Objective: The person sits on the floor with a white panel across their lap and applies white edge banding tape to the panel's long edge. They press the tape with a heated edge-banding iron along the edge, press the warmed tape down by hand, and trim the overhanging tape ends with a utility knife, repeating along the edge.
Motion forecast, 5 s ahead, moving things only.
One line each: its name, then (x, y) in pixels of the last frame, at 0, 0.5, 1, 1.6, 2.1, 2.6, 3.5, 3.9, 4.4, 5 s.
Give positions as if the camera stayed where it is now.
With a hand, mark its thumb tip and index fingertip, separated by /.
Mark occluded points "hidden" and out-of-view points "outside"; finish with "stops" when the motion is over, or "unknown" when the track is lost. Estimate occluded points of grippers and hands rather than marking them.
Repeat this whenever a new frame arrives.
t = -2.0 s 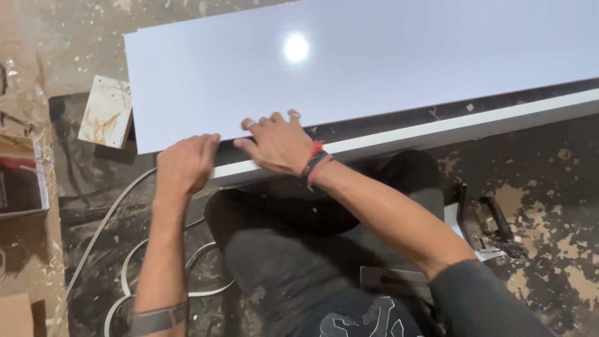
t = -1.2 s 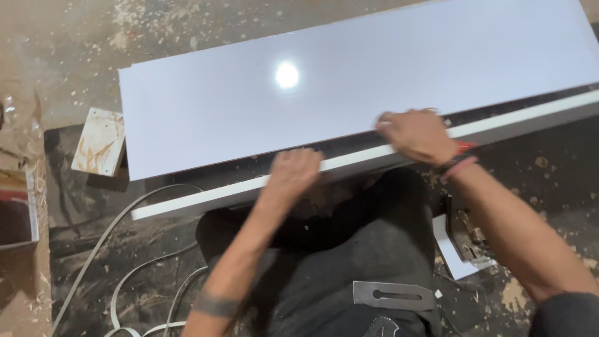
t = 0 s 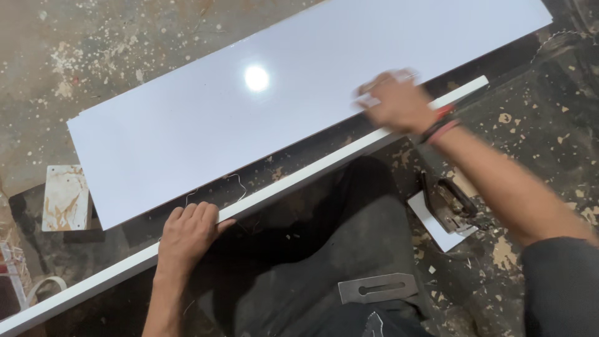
white laminated panel with banded edge: (234, 212) (252, 214) (247, 217) (246, 217) (250, 215) (253, 214) (246, 231) (185, 266) (197, 249) (232, 230)
flat slotted metal blade: (377, 287) (377, 287) (367, 301) (329, 235) (273, 170) (308, 156) (197, 245) (143, 302) (153, 331) (191, 316)
left hand: (233, 221)/(208, 223) (286, 268)/(270, 251) (343, 303)/(340, 295) (329, 221)/(336, 210) (299, 173)/(314, 168) (342, 155)/(353, 143) (227, 233)/(225, 228) (154, 285)/(144, 278) (167, 313)/(158, 305) (208, 301)/(205, 290)
right hand: (356, 97)/(358, 97) (501, 28)/(474, 44) (480, 59)/(451, 76) (482, 59)/(451, 79) (486, 63)/(455, 75) (484, 69)/(459, 80) (308, 207)/(303, 192) (229, 243)/(221, 236) (322, 193)/(317, 179) (459, 123)/(465, 109)

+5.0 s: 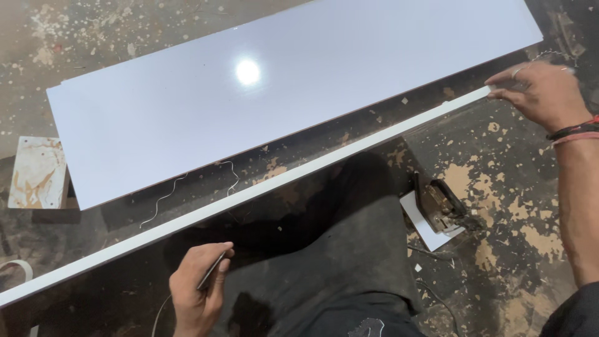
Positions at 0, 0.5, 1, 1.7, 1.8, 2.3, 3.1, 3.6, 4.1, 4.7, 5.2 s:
white laminated panel with banded edge: (243, 197) (244, 201) (255, 196) (277, 191) (277, 190) (258, 199) (210, 221) (162, 249) (164, 242) (220, 213) (208, 214)
flat slotted metal blade: (212, 271) (319, 241) (482, 124) (525, 113) (515, 109) (413, 145) (359, 182) (234, 225) (364, 193) (412, 109) (352, 121)
left hand: (230, 257)/(227, 245) (330, 244)/(332, 221) (355, 157)/(337, 160) (386, 148)/(365, 152) (386, 148)/(364, 152) (351, 163)/(342, 156) (212, 222)/(203, 212) (195, 232)/(192, 213) (160, 246)/(135, 248) (190, 232)/(166, 229) (187, 231)/(160, 233)
right hand: (487, 96)/(493, 82) (315, 247)/(306, 240) (471, 126)/(483, 116) (490, 103)/(477, 105) (484, 104)/(469, 109) (384, 153)/(364, 150) (325, 176)/(303, 175) (207, 233)/(191, 231) (338, 165)/(328, 146) (380, 129)/(377, 129) (325, 150)/(309, 156)

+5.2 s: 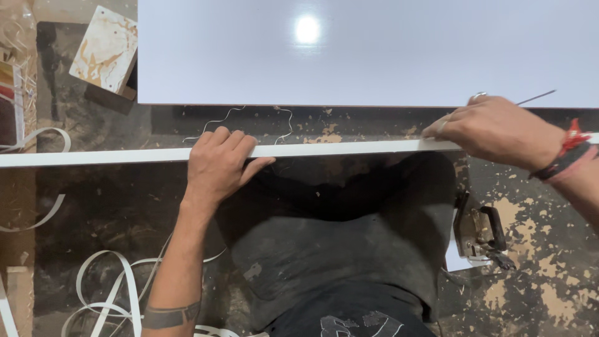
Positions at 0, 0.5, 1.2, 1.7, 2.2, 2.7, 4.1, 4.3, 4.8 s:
white laminated panel with banded edge: (299, 151) (275, 151) (280, 158) (346, 147) (385, 143) (368, 143) (248, 157) (270, 154) (395, 148)
flat slotted metal blade: (501, 110) (407, 103) (467, 110) outside outside (577, 90) (224, 99) (336, 99) (486, 96)
left hand: (272, 159)/(246, 151) (269, 158)/(241, 151) (241, 164)/(207, 151) (423, 150)/(408, 132) (361, 151)/(330, 142) (361, 151)/(329, 139) (171, 167)/(132, 126) (168, 163)/(126, 149) (350, 151)/(319, 134)
right hand: (448, 132)/(422, 132) (364, 133)/(344, 133) (416, 137)/(405, 134) (594, 120)/(553, 119) (584, 123)/(548, 118) (529, 132)/(493, 120) (201, 129)/(194, 130) (300, 118)/(293, 114) (448, 123)/(429, 113)

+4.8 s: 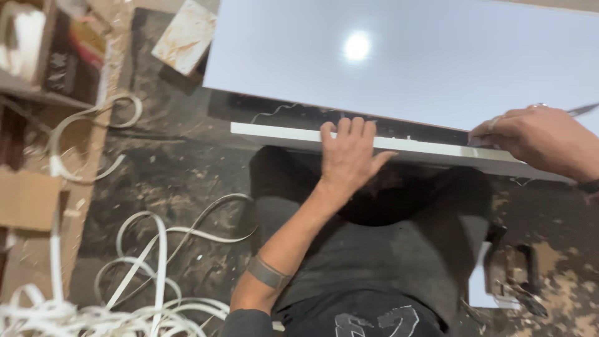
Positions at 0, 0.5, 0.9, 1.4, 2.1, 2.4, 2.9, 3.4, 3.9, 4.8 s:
white laminated panel with banded edge: (440, 157) (491, 158) (468, 152) (441, 150) (511, 165) (476, 168) (565, 177) outside outside outside
flat slotted metal blade: (543, 122) (541, 121) (494, 110) (305, 89) (386, 271) (382, 250) (430, 200) (450, 205) (391, 262) (391, 262)
left hand: (394, 154)/(367, 133) (299, 142)/(273, 124) (297, 140)/(273, 129) (292, 142)/(253, 114) (251, 148)/(250, 130) (268, 143)/(269, 131) (364, 153)/(361, 139) (556, 176)/(540, 157) (580, 197)/(564, 176) (410, 175)/(412, 158)
right hand: (497, 144)/(479, 132) (499, 150)/(468, 142) (440, 136)/(418, 132) (267, 130)/(256, 121) (386, 255)/(383, 245) (399, 231)/(394, 233) (461, 186)/(452, 180) (488, 193)/(486, 185) (435, 242)/(463, 219) outside

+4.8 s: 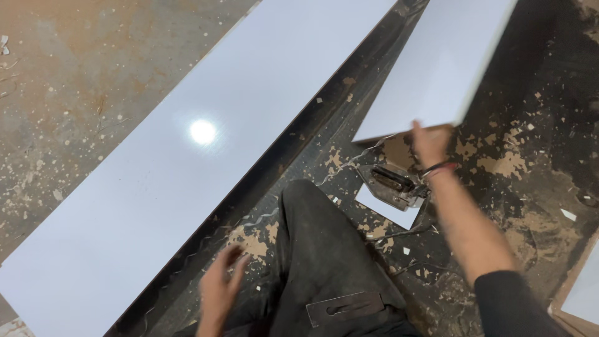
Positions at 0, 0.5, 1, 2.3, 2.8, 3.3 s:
white laminated panel with banded edge: (445, 66) (507, 75) (520, 102) hidden hidden hidden
white laminated panel with raw edge: (192, 154) (192, 154) (192, 154) (188, 167) (214, 183) (222, 221)
right hand: (410, 111)/(422, 104) (530, 132)/(533, 132) (579, 154)/(593, 152) (201, 197)/(172, 190) (229, 214)/(192, 215) (265, 213)/(232, 217)

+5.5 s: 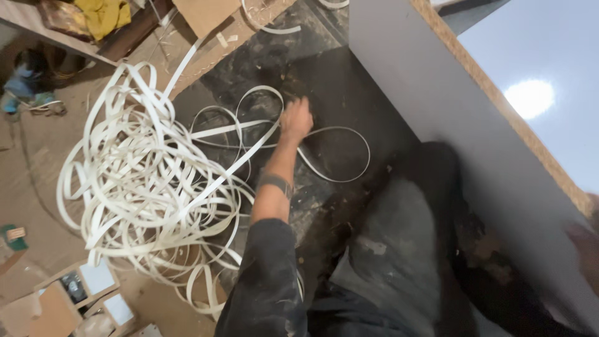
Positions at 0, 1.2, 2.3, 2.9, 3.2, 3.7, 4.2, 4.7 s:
white laminated panel with raw edge: (477, 131) (477, 73) hidden (504, 161) (553, 210) (576, 262) (536, 235) (542, 244)
white edge banding strip: (257, 23) (323, 59) (367, 162) (417, 229) outside outside outside outside
left hand: (311, 110)/(306, 98) (425, 164)/(439, 168) outside outside outside outside outside (550, 73)/(562, 45)
right hand: (559, 223)/(579, 202) (521, 102)/(542, 75) unknown

